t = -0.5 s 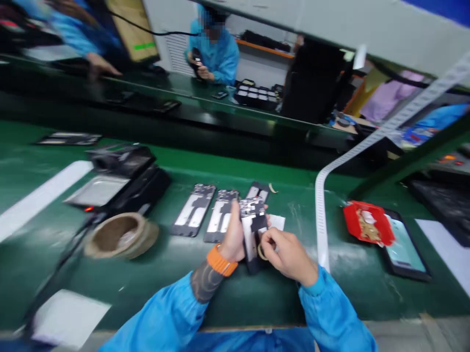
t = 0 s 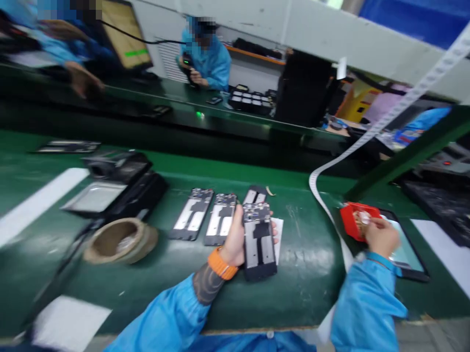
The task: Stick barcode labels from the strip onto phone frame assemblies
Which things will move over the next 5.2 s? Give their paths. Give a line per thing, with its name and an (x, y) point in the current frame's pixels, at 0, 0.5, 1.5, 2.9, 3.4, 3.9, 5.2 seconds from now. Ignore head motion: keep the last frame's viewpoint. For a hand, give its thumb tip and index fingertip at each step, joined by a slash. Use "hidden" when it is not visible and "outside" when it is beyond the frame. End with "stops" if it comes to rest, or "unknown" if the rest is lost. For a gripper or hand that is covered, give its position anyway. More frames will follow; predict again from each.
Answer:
black phone frame assembly: (258, 242) (258, 238) (282, 230) (257, 166) (242, 129) (229, 121) (229, 121)
left hand: (241, 205)/(271, 214) (237, 204)/(267, 213) (259, 218)/(264, 222) (249, 166)/(248, 170) (251, 128)/(247, 127) (263, 130)/(260, 130) (314, 246)/(317, 224)
right hand: (371, 218)/(371, 221) (369, 212)/(370, 204) (297, 215)/(297, 213) (296, 212)/(296, 212) (292, 211)/(289, 216) (293, 207)/(291, 213) (317, 233)/(312, 230)

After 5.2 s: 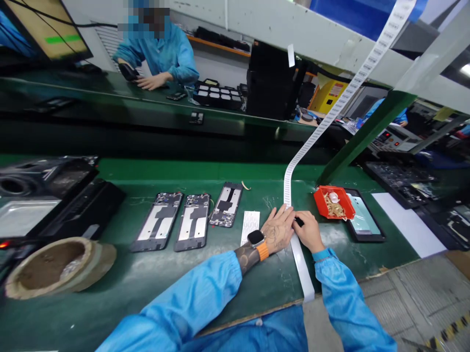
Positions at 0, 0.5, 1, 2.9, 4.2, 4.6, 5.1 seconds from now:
black phone frame assembly: (227, 204) (227, 204) (229, 206) (273, 211) (240, 210) (244, 211) (245, 211)
small white barcode label: hidden hidden (265, 197) (300, 184) (234, 239) stops
left hand: (291, 232)/(293, 212) (295, 232)/(290, 208) (243, 198)/(224, 179) (233, 185)/(255, 197) (241, 192)/(242, 200) stops
right hand: (294, 219)/(289, 217) (292, 222)/(289, 222) (266, 196)/(266, 202) (287, 198)/(297, 185) (231, 236)/(240, 245) (232, 239)/(239, 247) (233, 241)/(241, 248)

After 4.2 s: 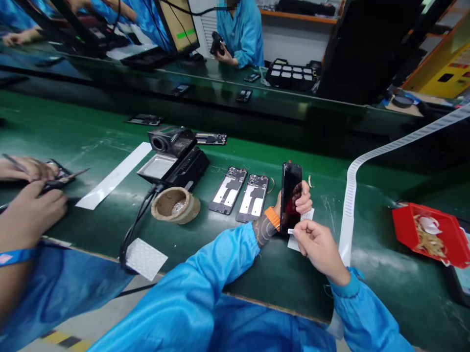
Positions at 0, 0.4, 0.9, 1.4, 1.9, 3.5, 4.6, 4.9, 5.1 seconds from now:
black phone frame assembly: (291, 198) (294, 201) (295, 201) (306, 198) (310, 208) (272, 100) stops
left hand: (302, 183)/(303, 192) (306, 186)/(307, 194) (305, 184)/(307, 196) (298, 170)/(304, 181) (307, 181)/(333, 198) (327, 130)/(324, 126) (346, 234)/(347, 205) (353, 223)/(352, 192) (293, 156)/(291, 140)
right hand: (291, 228)/(295, 238) (290, 230)/(293, 240) (288, 232)/(294, 241) (314, 213)/(318, 202) (320, 211)/(324, 218) (349, 193)/(338, 196) (349, 216)/(344, 215) (364, 214)/(367, 215) (363, 214)/(364, 213)

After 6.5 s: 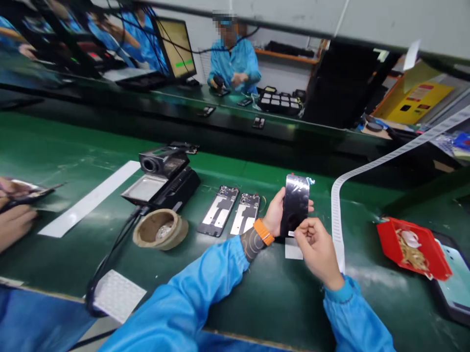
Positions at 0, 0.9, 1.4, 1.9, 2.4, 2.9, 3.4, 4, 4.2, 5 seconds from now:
black phone frame assembly with blue tab: (296, 205) (289, 207) (300, 222) (298, 227) (299, 228) (292, 222) (293, 226) (294, 226) (294, 226) (289, 215)
left hand: (285, 187)/(307, 197) (301, 192)/(294, 197) (303, 228)/(312, 206) (312, 217)/(312, 219) (311, 227)/(314, 220) (301, 198)/(310, 211) (300, 198)/(317, 220) (299, 197)/(321, 221) (299, 197)/(321, 221) (278, 187)/(309, 202)
right hand: (296, 228)/(300, 229) (304, 221)/(307, 211) (306, 217)/(305, 226) (317, 216)/(319, 236) (322, 215)/(322, 235) (312, 222)/(308, 220) (311, 225)/(311, 230) (307, 226)/(303, 222) (305, 226)/(299, 221) (430, 235)/(422, 233)

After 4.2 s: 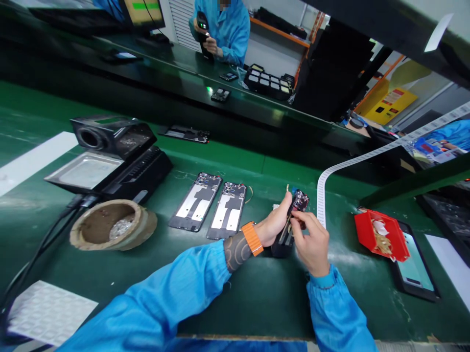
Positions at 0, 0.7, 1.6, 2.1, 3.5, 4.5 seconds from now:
black phone frame assembly with blue tab: (289, 223) (283, 208) (262, 187) (266, 202) (269, 201) (286, 227)
white sticker sheet: (283, 244) (283, 244) (283, 244) (281, 232) (273, 227) (273, 227)
left hand: (291, 190)/(311, 214) (268, 178)/(300, 195) (255, 159)/(284, 179) (264, 173)/(290, 198) (257, 170)/(295, 187) (309, 204)/(303, 210)
right hand: (295, 220)/(290, 215) (404, 228)/(396, 226) (326, 215)/(327, 207) (285, 209)/(284, 209) (298, 212)/(298, 204) (295, 223)/(296, 233)

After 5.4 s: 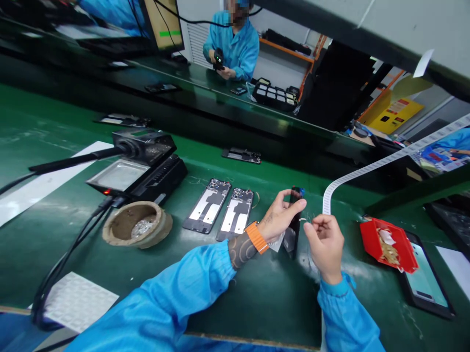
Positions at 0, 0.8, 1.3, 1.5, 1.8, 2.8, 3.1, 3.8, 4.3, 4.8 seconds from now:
black phone frame assembly with blue tab: (294, 223) (288, 217) (259, 131) (256, 126) (251, 117) stops
black phone frame assembly: (242, 154) (242, 154) (242, 154) (242, 154) (242, 154) (242, 154) (267, 167) (303, 186) (310, 206) (308, 205)
small white barcode label: hidden hidden hidden hidden hidden hidden (339, 236) (334, 221) (291, 232) (289, 231)
left hand: (307, 201)/(299, 196) (297, 198)/(293, 211) (288, 125)/(283, 124) unknown
right hand: (303, 223)/(309, 223) (295, 232)/(297, 236) (309, 210)/(310, 207) (309, 209)/(309, 206) (330, 205)/(325, 208) (336, 251)/(329, 250) (344, 242)/(338, 243) (339, 226)/(334, 230) (293, 228)/(297, 240) (289, 229)/(297, 240)

